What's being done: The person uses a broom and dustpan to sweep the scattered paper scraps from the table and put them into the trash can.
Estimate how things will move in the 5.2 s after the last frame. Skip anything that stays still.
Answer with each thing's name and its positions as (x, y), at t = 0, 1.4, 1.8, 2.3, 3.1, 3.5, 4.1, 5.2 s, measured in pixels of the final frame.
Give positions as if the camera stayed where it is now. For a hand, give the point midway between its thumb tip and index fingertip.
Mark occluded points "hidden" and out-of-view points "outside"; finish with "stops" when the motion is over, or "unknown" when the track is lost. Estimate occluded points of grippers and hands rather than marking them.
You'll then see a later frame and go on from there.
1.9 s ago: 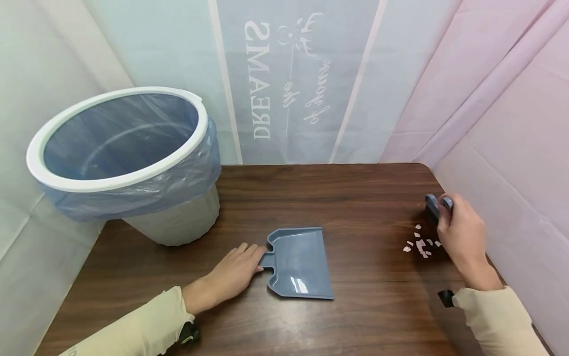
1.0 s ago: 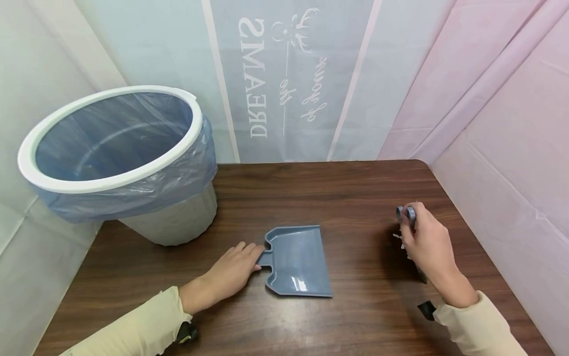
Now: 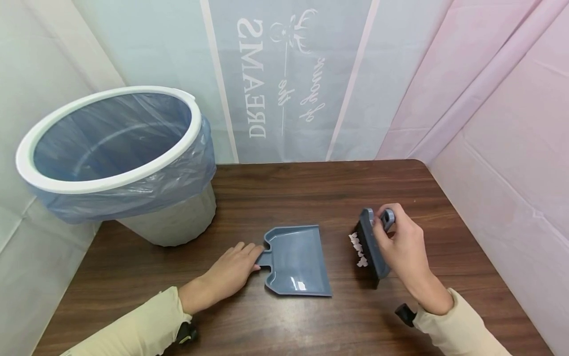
blue-gray hand brush with black bristles: (373, 244) (357, 233) (363, 238) (378, 263) (374, 241) (385, 237) (359, 246) (338, 244)
pile of pink paper scraps: (358, 250) (346, 254) (347, 260) (345, 257) (343, 260) (293, 265) stops
right hand: (384, 218) (374, 232) (389, 231) (400, 241) (397, 223) (397, 217) (367, 233) (357, 220)

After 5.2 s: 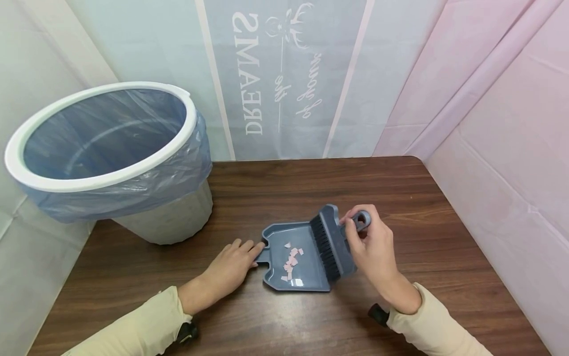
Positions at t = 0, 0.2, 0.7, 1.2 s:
blue-gray hand brush with black bristles: (335, 241) (345, 240) (367, 243) (370, 243)
right hand: (355, 216) (366, 215) (389, 214) (392, 214)

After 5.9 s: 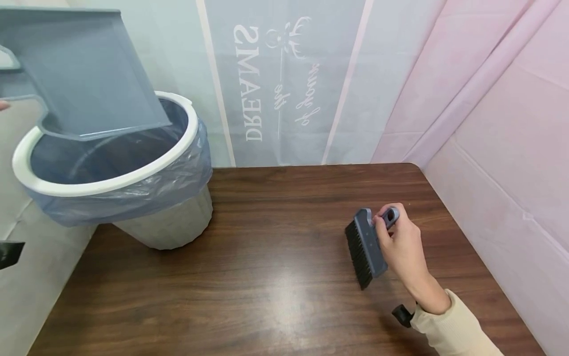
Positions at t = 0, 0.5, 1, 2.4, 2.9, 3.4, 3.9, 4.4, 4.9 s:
blue-gray dustpan: hidden hidden (204, 134) (299, 250) (299, 258) (304, 261) (309, 259) (300, 253) (297, 250)
blue-gray hand brush with black bristles: (367, 246) (367, 246) (367, 246) (367, 245) (367, 245) (367, 246) (337, 242) (325, 259) (324, 264)
right hand: (385, 217) (385, 217) (385, 217) (385, 216) (384, 216) (383, 218) (347, 254) (312, 300) (306, 312)

